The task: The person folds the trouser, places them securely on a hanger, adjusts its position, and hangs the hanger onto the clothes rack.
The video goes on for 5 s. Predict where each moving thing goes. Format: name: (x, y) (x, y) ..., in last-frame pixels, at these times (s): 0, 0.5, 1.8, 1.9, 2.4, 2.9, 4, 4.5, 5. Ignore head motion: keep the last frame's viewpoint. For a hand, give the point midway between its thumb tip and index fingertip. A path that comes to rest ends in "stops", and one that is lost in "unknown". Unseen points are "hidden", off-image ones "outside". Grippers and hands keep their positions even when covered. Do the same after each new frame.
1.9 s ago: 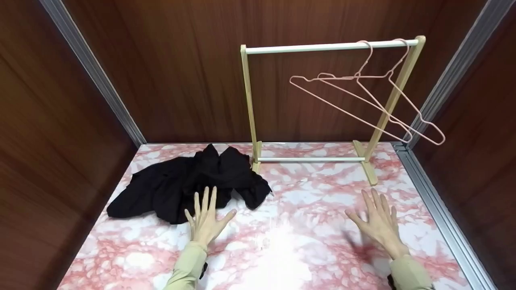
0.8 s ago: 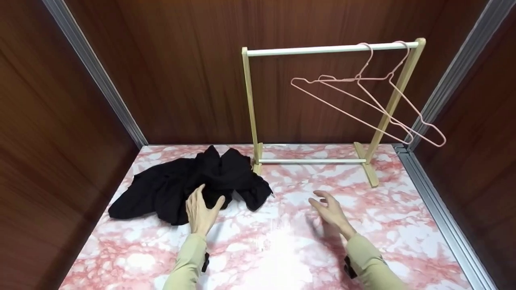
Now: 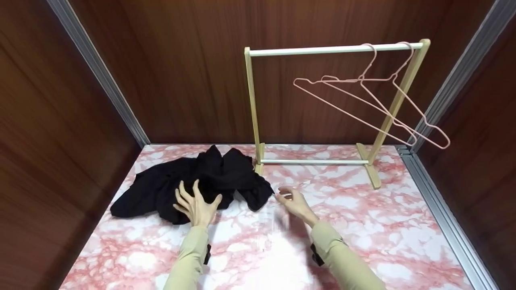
black trousers: (196, 177) (196, 177) (195, 181) (196, 181) (210, 182) (231, 191) (262, 204) stops
left hand: (215, 185) (211, 186) (215, 190) (216, 190) (215, 189) (225, 193) (221, 195) (206, 192) (202, 196)
right hand: (281, 190) (268, 193) (259, 193) (260, 189) (294, 175) (345, 185) (385, 213) (373, 200) (371, 207)

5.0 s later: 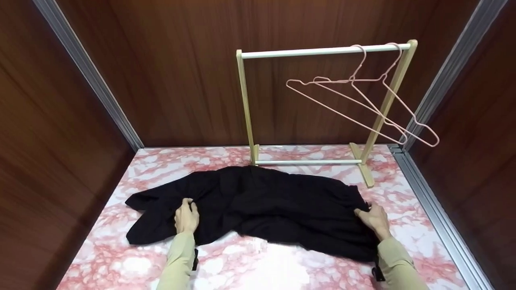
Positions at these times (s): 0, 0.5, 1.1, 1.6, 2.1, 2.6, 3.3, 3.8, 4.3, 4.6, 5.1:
black trousers: (260, 205) (263, 204) (274, 203) (275, 206) (274, 207) (275, 208) (274, 217) (275, 218) (275, 225) stops
left hand: (197, 198) (186, 183) (207, 145) (215, 186) (214, 207) (213, 210) (192, 216) (189, 217) (172, 206) (180, 206) (228, 206)
right hand: (365, 206) (392, 197) (412, 200) (389, 203) (357, 207) (352, 213) (360, 214) (359, 215) (367, 215) (367, 216) (360, 217)

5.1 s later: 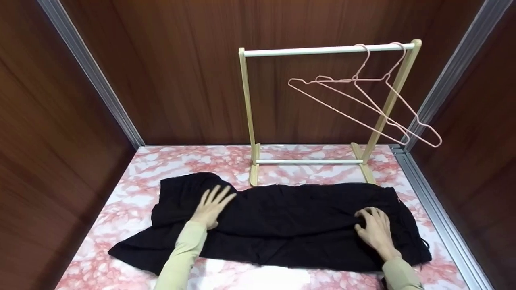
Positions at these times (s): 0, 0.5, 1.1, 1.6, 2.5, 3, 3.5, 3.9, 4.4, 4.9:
black trousers: (276, 225) (275, 226) (274, 224) (275, 223) (275, 225) (273, 227) (273, 227) (277, 223) (281, 215) (280, 219)
left hand: (229, 205) (245, 207) (234, 186) (227, 173) (196, 200) (194, 205) (190, 193) (178, 183) (165, 153) (195, 188)
right hand: (361, 217) (361, 207) (370, 195) (366, 191) (392, 202) (391, 210) (392, 204) (418, 185) (434, 189) (403, 204)

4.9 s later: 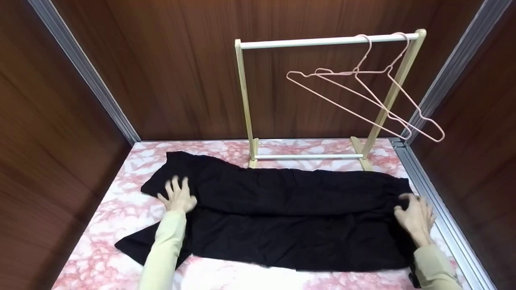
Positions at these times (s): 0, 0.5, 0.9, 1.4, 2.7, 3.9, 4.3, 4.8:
left hand: (192, 185) (171, 218) (167, 221) (154, 185) (170, 206) (144, 190) (219, 191) (238, 192)
right hand: (404, 199) (412, 216) (416, 223) (433, 211) (432, 215) (411, 214) (394, 206) (378, 197)

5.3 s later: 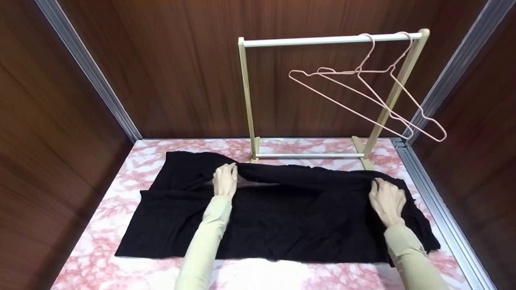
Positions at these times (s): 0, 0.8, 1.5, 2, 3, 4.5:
left hand: (241, 164) (267, 203) (269, 201) (271, 191) (280, 190) (251, 184)
right hand: (377, 179) (409, 205) (429, 214) (427, 213) (418, 185) (417, 189)

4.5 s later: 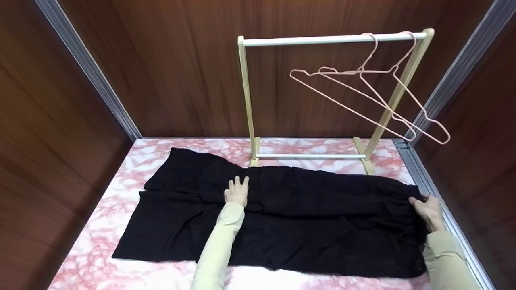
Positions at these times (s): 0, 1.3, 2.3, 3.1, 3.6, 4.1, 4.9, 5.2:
left hand: (251, 184) (268, 170) (231, 213) (230, 218) (218, 220) (206, 216) (203, 236) (194, 234)

